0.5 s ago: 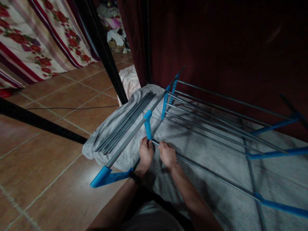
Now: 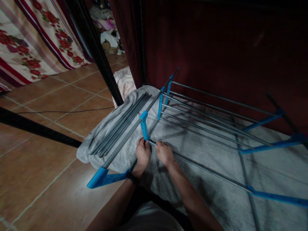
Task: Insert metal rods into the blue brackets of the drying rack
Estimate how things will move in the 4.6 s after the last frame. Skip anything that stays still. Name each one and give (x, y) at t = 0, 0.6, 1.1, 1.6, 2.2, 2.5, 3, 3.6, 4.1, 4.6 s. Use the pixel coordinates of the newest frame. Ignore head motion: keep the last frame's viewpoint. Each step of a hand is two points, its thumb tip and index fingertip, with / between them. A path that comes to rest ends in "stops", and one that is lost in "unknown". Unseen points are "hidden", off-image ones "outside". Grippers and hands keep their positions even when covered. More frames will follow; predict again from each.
drying rack with blue brackets: (195, 137) (196, 138) (203, 136) (204, 133) (207, 132) (207, 133) (207, 133) (206, 134) (203, 138) (202, 138)
gray metal rod: (198, 166) (188, 158) (194, 161) stops
gray metal rod: (214, 118) (214, 118) (216, 113) (208, 111) (209, 108) (209, 107) (209, 108) (210, 108) (215, 112) (215, 111)
left hand: (146, 141)/(148, 139) (149, 146)/(146, 139) (204, 128)/(212, 122) (206, 117)/(213, 117) (213, 114)/(216, 112) (213, 114)/(217, 112) (212, 114)/(217, 112) stops
right hand: (156, 147)/(155, 147) (173, 147)/(171, 142) (259, 156)/(265, 153) (266, 142)/(280, 138) (279, 138)/(284, 136) (282, 137)/(282, 137) (284, 138)/(279, 137) (287, 138)/(277, 139) (281, 139)/(276, 143) (259, 142)/(261, 143)

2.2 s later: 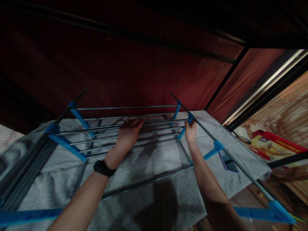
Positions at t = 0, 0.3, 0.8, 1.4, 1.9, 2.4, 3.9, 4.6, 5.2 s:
drying rack with blue brackets: (140, 149) (139, 150) (140, 150) (140, 151) (139, 157) (137, 158) (137, 153) (137, 153) (135, 155)
gray metal rod: (128, 126) (127, 126) (128, 126) (130, 126) (137, 127) (136, 126) (143, 125) stops
left hand: (139, 128)/(143, 124) (139, 127)/(143, 123) (138, 127)/(143, 123) (138, 128)/(143, 124) (139, 129)/(144, 124) (139, 129)/(143, 124) (72, 128)/(72, 129) (73, 130)/(75, 128) (68, 136)/(70, 133)
right hand: (186, 121)/(188, 118) (187, 120)/(188, 120) (188, 120)/(187, 120) (189, 120)/(187, 122) (188, 122)/(188, 125) (180, 131)/(182, 129) (153, 124)/(155, 126) stops

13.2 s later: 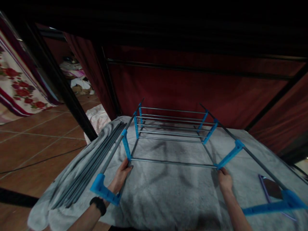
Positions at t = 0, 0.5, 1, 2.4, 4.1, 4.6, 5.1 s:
left hand: (132, 167)/(131, 157) (130, 166)/(129, 159) (129, 165)/(128, 159) (129, 175)/(128, 167) unknown

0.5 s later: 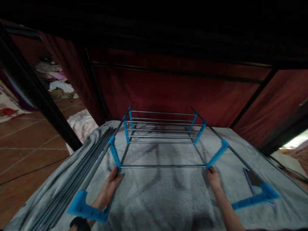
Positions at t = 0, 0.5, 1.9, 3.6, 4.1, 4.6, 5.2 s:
gray metal rod: hidden hidden hidden hidden hidden (166, 214) (179, 189)
left hand: (121, 175)/(120, 167) (120, 173)/(119, 167) (120, 185)/(119, 176) unknown

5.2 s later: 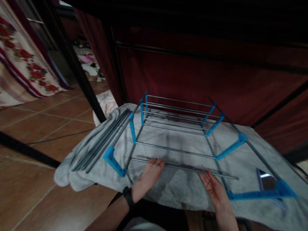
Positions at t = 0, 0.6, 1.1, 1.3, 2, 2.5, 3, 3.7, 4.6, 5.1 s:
gray metal rod: (183, 168) (182, 162) (177, 160) (178, 158) (176, 112) (176, 150) (164, 162) (174, 167) (175, 164) (173, 163)
left hand: (157, 168)/(164, 166) (158, 160)/(158, 161) (157, 150)/(158, 152) (162, 147)/(163, 149) (177, 124)/(179, 118) (188, 152)/(196, 149) (174, 165)/(180, 165) (178, 170)/(181, 171) (125, 176)/(124, 172) (122, 176)/(125, 171)
right hand: (208, 173)/(208, 172) (198, 165)/(198, 165) (199, 167)/(199, 166) (200, 168)/(201, 167) (189, 155)/(186, 155) (208, 152)/(208, 150) (194, 165)/(195, 168) (194, 174)/(191, 176) (142, 147)/(139, 143) (137, 157)/(134, 153)

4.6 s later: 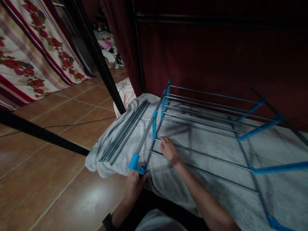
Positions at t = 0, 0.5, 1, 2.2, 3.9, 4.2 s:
gray metal rod: (201, 171) (200, 170) (198, 172) (207, 180) stops
left hand: (146, 173)/(144, 168) (143, 172)/(145, 166) (140, 160)/(142, 159) (152, 148)/(150, 150) (155, 141)/(155, 146) (155, 140)/(155, 145)
right hand: (163, 144)/(159, 140) (157, 155)/(154, 150) (159, 163)/(153, 161) (164, 143)/(161, 141) (158, 122)/(155, 127) (159, 123)/(156, 126)

